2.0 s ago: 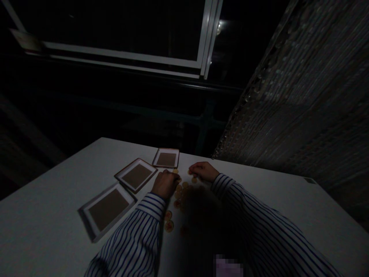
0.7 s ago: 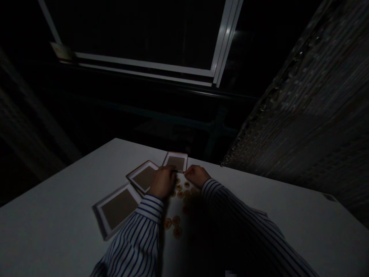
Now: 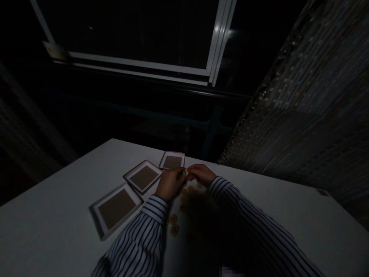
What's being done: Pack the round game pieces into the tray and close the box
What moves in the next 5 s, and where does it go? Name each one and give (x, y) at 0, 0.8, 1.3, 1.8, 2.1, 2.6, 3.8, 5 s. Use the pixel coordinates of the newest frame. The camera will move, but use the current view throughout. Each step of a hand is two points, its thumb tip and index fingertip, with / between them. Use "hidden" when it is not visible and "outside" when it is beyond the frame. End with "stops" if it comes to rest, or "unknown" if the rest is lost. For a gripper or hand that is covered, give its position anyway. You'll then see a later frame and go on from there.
round wooden game piece with dark character: (185, 172) (181, 176) (183, 178) (179, 179) stops
round wooden game piece: hidden hidden hidden hidden hidden hidden (184, 183) (170, 193)
right hand: (188, 171)/(186, 172) (194, 172)/(192, 172) (198, 177)/(195, 177) (198, 179)/(195, 179) (200, 180)/(197, 180) (203, 181)/(200, 181) (203, 182)/(199, 182) (180, 196)/(178, 190)

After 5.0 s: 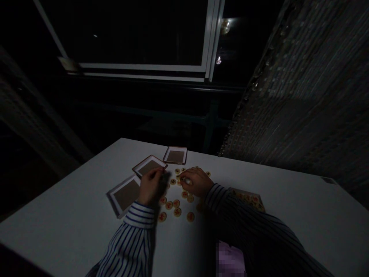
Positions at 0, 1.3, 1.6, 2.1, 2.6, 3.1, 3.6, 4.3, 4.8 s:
left hand: (164, 169)/(166, 170) (166, 161)/(167, 160) (178, 161)/(180, 159) (182, 164)/(184, 163) (189, 170)/(191, 166) (197, 172)/(197, 167) (196, 171)/(198, 168) (193, 167)/(192, 166) unknown
right hand: (181, 183)/(179, 179) (201, 174)/(199, 174) (204, 175)/(202, 174) (200, 175)/(200, 175) (200, 168)/(199, 170) (198, 167)/(196, 170) (197, 167)/(197, 168) (196, 172)/(194, 168) (200, 176)/(202, 174)

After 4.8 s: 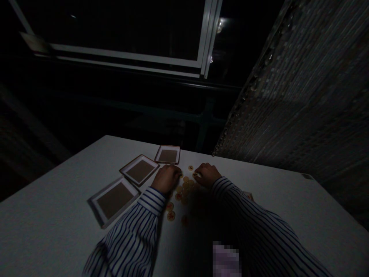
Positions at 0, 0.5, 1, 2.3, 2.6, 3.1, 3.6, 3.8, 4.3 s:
round wooden game piece with red character: hidden hidden hidden (189, 167) (189, 166) (188, 170) (186, 175) (187, 174) (189, 171)
right hand: (194, 176)/(196, 174) (196, 177)/(197, 174) (201, 176)/(200, 170) (193, 171)/(190, 165) (189, 171)/(188, 164) (188, 174)/(187, 169) (186, 178)/(185, 172) (187, 177)/(187, 173) (191, 173)/(189, 169)

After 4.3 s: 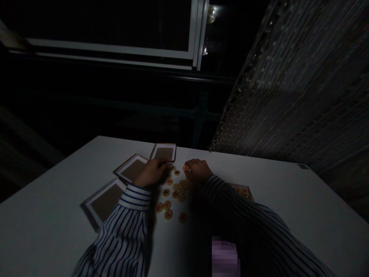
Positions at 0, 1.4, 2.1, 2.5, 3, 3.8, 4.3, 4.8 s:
round wooden game piece with dark character: (188, 165) (188, 165) (188, 165) (188, 165) (188, 164) (186, 159) (189, 157) (207, 156)
left hand: (168, 164)/(171, 163) (166, 161)/(167, 158) (160, 160)/(160, 157) (163, 162)/(164, 159) (162, 162)/(164, 159) (162, 161)/(164, 157) (162, 158)/(163, 154) (174, 160)/(176, 156)
right hand: (187, 170)/(186, 166) (208, 151)/(205, 148) (205, 158)/(201, 156) (195, 163)/(191, 161) (189, 167)/(187, 163) (187, 162)/(186, 157) (189, 161)/(187, 154) (207, 161)/(205, 153)

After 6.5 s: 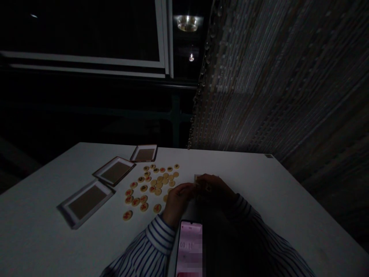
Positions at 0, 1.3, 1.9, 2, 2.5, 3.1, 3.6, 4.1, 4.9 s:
left hand: (195, 187)/(196, 186) (195, 190)/(196, 189) (197, 197)/(199, 193) (196, 197)/(199, 193) (195, 197)/(199, 194) stops
right hand: (198, 193)/(196, 185) (204, 183)/(200, 175) (207, 179)/(205, 174) (207, 178)/(205, 175) (206, 179)/(206, 179) stops

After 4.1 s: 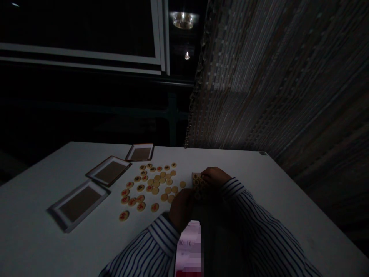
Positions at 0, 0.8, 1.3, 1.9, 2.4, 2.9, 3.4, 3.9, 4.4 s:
left hand: (193, 196)/(197, 194) (193, 197)/(197, 194) (191, 195)/(194, 191) (177, 189)/(179, 189) (140, 173)/(141, 168) unknown
right hand: (203, 177)/(203, 179) (204, 177)/(203, 178) (211, 169)/(208, 170) (204, 169)/(202, 170) (181, 167)/(179, 168) (162, 162)/(160, 166) (160, 162)/(161, 166) (163, 161)/(164, 166) (165, 159)/(163, 161)

